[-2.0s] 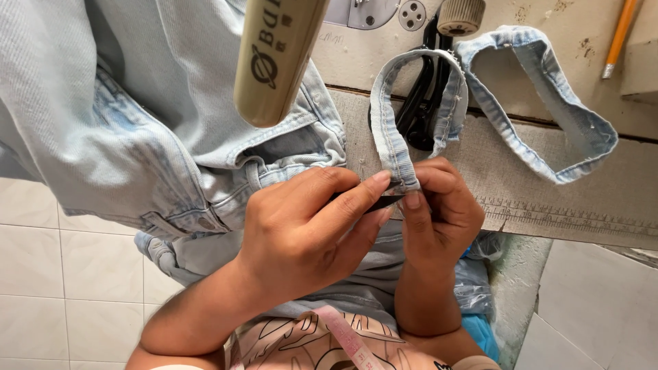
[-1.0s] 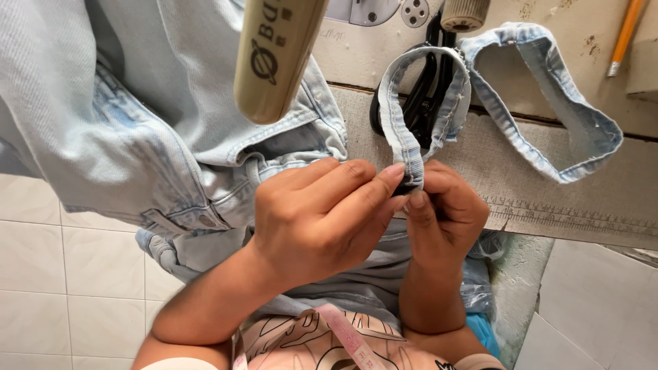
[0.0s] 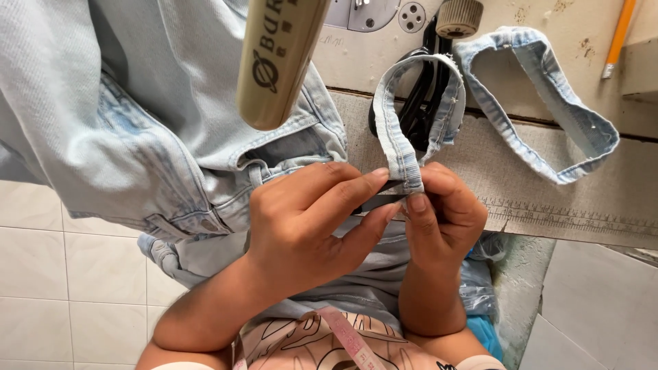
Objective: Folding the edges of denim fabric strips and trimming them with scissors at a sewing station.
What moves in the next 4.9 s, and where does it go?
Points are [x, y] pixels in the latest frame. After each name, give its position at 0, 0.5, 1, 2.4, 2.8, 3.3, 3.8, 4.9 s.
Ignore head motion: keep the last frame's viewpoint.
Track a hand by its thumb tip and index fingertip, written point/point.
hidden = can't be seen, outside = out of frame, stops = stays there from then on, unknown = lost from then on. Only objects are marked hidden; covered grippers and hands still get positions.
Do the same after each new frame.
black thread snips: [368, 199] [373, 192] [357, 203] [355, 193] [393, 184] [375, 204] [352, 157] [388, 178]
left hand: [393, 201]/[382, 178] [395, 194]/[385, 174] [392, 195]/[386, 180] [394, 193]/[388, 179] [401, 191]/[387, 182] [369, 191]/[406, 172] [377, 181]/[357, 130] [392, 184]/[384, 173]
right hand: [415, 195]/[406, 177] [413, 193]/[400, 185] [414, 197]/[400, 191] [418, 192]/[402, 182] [414, 193]/[397, 182] [410, 198]/[395, 183] [415, 196]/[406, 181] [411, 197]/[398, 183]

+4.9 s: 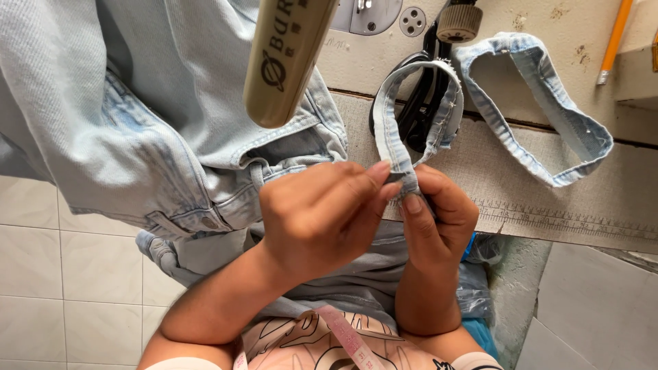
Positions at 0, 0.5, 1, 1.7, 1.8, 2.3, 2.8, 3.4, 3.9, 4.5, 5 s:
light blue denim hem loop: [393, 147] [388, 144] [398, 144] [401, 146] [399, 144] [402, 148] [385, 138] [402, 145] [400, 142] [413, 139] [398, 136]
black thread snips: [389, 179] [389, 205] [374, 199] [388, 193] [387, 190] [395, 187] [372, 190] [366, 157] [371, 190] [400, 173] [365, 183]
left hand: [392, 184]/[385, 174] [388, 177]/[401, 175] [387, 207]/[385, 168] [394, 197]/[392, 168] [393, 194]/[392, 166] [394, 188]/[391, 185] [383, 184]/[402, 176] [387, 166]/[380, 116] [391, 196]/[382, 166] [401, 186]/[394, 171] [399, 177]/[400, 154]
right hand: [411, 198]/[398, 184] [412, 203]/[403, 189] [412, 194]/[407, 172] [402, 193]/[398, 175] [397, 196]/[393, 176] [399, 198]/[394, 183] [393, 202]/[390, 197] [408, 186]/[400, 167] [410, 187]/[403, 167] [404, 190]/[392, 184] [406, 192]/[393, 187]

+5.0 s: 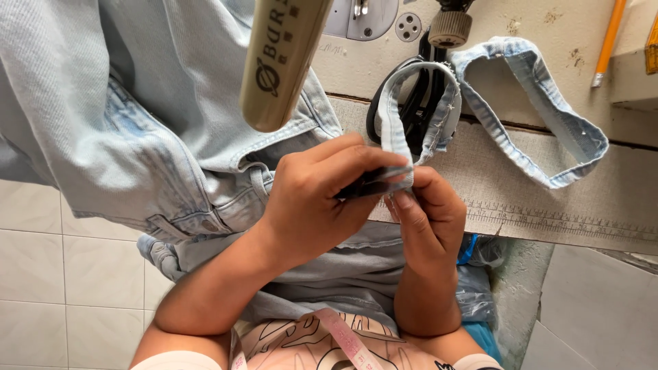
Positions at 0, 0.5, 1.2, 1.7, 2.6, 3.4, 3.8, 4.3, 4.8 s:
light blue denim hem loop: [395, 139] [450, 115] [400, 81] [405, 89] [408, 98] [420, 102] [424, 103] [420, 106] [404, 101]
black thread snips: [362, 185] [391, 152] [344, 45] [374, 118] [386, 118] [379, 111] [400, 115] [397, 115] [400, 106]
left hand: [395, 179]/[396, 156] [375, 101]/[362, 135] [365, 64]/[330, 59] [400, 135]/[391, 96] [397, 132]/[395, 99] [398, 131]/[399, 83] [406, 131]/[407, 89] [404, 128]/[403, 88] [397, 107]/[381, 108]
right hand: [403, 194]/[391, 188] [407, 177]/[393, 186] [411, 112]/[390, 115] [419, 126]/[406, 109] [411, 140]/[407, 132] [416, 145]/[407, 125] [420, 145]/[410, 125] [417, 145]/[410, 126] [396, 151]/[385, 140]

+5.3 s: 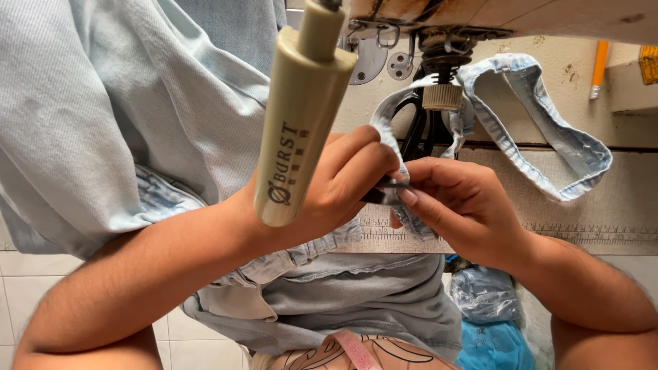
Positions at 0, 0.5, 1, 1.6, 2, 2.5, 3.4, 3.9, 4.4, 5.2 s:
light blue denim hem loop: [393, 149] [413, 145] [411, 146] [417, 143] [422, 147] [406, 137] [418, 144] [416, 144] [408, 151] [396, 161]
black thread snips: [376, 192] [386, 163] [394, 174] [397, 173] [404, 172] [372, 186] [385, 177] [394, 175] [398, 179] [359, 137]
left hand: [362, 152]/[381, 168] [398, 176]/[392, 140] [399, 184]/[393, 157] [402, 183]/[393, 159] [395, 177]/[391, 176] [398, 182]/[412, 155] [392, 183]/[389, 158] [392, 177]/[376, 167] [386, 180]/[373, 182] [363, 147]/[373, 120]
right hand: [408, 199]/[389, 183] [421, 177]/[403, 166] [418, 180]/[403, 165] [414, 181]/[404, 169] [408, 190]/[397, 185] [411, 195]/[392, 187] [421, 184]/[407, 169] [416, 184]/[404, 168] [409, 199]/[396, 190] [404, 202]/[387, 187]

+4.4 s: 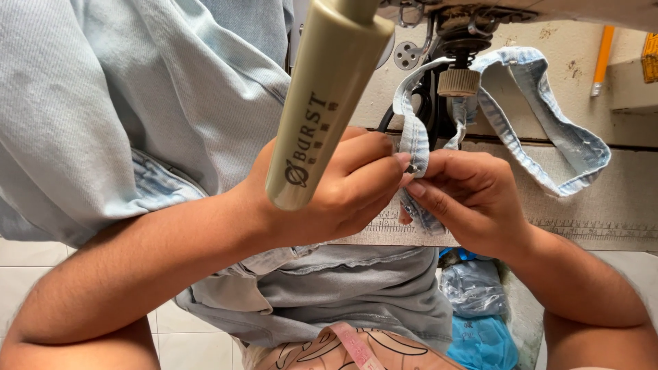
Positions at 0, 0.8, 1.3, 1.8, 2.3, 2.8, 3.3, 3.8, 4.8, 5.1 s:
light blue denim hem loop: [414, 142] [402, 151] [421, 134] [422, 134] [418, 135] [421, 138] [408, 138] [404, 147] [429, 130] [436, 135]
black thread snips: [407, 169] [367, 126] [398, 158] [399, 160] [403, 163] [413, 164] [378, 172] [378, 147] [405, 160] [408, 166]
left hand: [395, 169]/[381, 171] [371, 136]/[382, 109] [394, 159]/[388, 145] [398, 164]/[383, 152] [399, 165]/[373, 162] [403, 158]/[380, 174] [389, 164]/[413, 159] [361, 128]/[370, 129] [410, 165]/[401, 142] [407, 167]/[415, 148]
right hand: [414, 191]/[401, 181] [409, 194]/[392, 178] [423, 173]/[410, 155] [423, 173]/[410, 156] [419, 175]/[406, 155] [416, 187]/[401, 174] [415, 190]/[397, 171] [411, 188]/[390, 171] [418, 171]/[403, 157] [420, 174]/[405, 181]

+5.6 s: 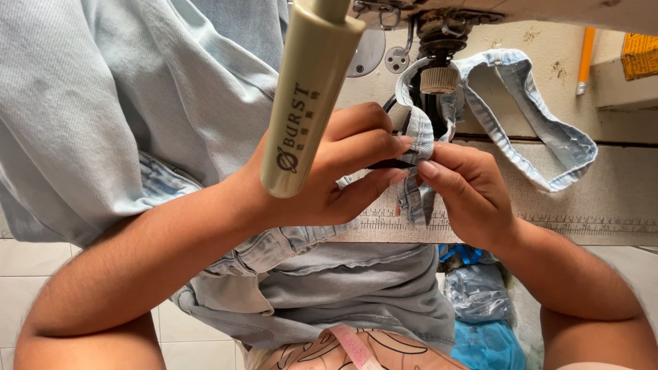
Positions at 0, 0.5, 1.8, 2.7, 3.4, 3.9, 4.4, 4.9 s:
light blue denim hem loop: [419, 137] [419, 136] [403, 144] [417, 130] [414, 132] [407, 141] [403, 148] [408, 133]
black thread snips: [386, 162] [392, 162] [375, 173] [378, 158] [385, 157] [388, 166] [377, 173] [379, 151]
left hand: [401, 171]/[406, 145] [401, 174]/[405, 147] [377, 152]/[384, 154] [393, 163]/[378, 139] [397, 163]/[372, 147] [397, 166]/[371, 152] [367, 133]/[371, 154] [390, 159]/[384, 126]
right hand: [425, 165]/[406, 184] [427, 165]/[420, 189] [409, 182]/[387, 188] [419, 162]/[399, 157] [413, 165]/[395, 167] [408, 175]/[402, 188] [404, 187]/[384, 197] [409, 169]/[392, 158]

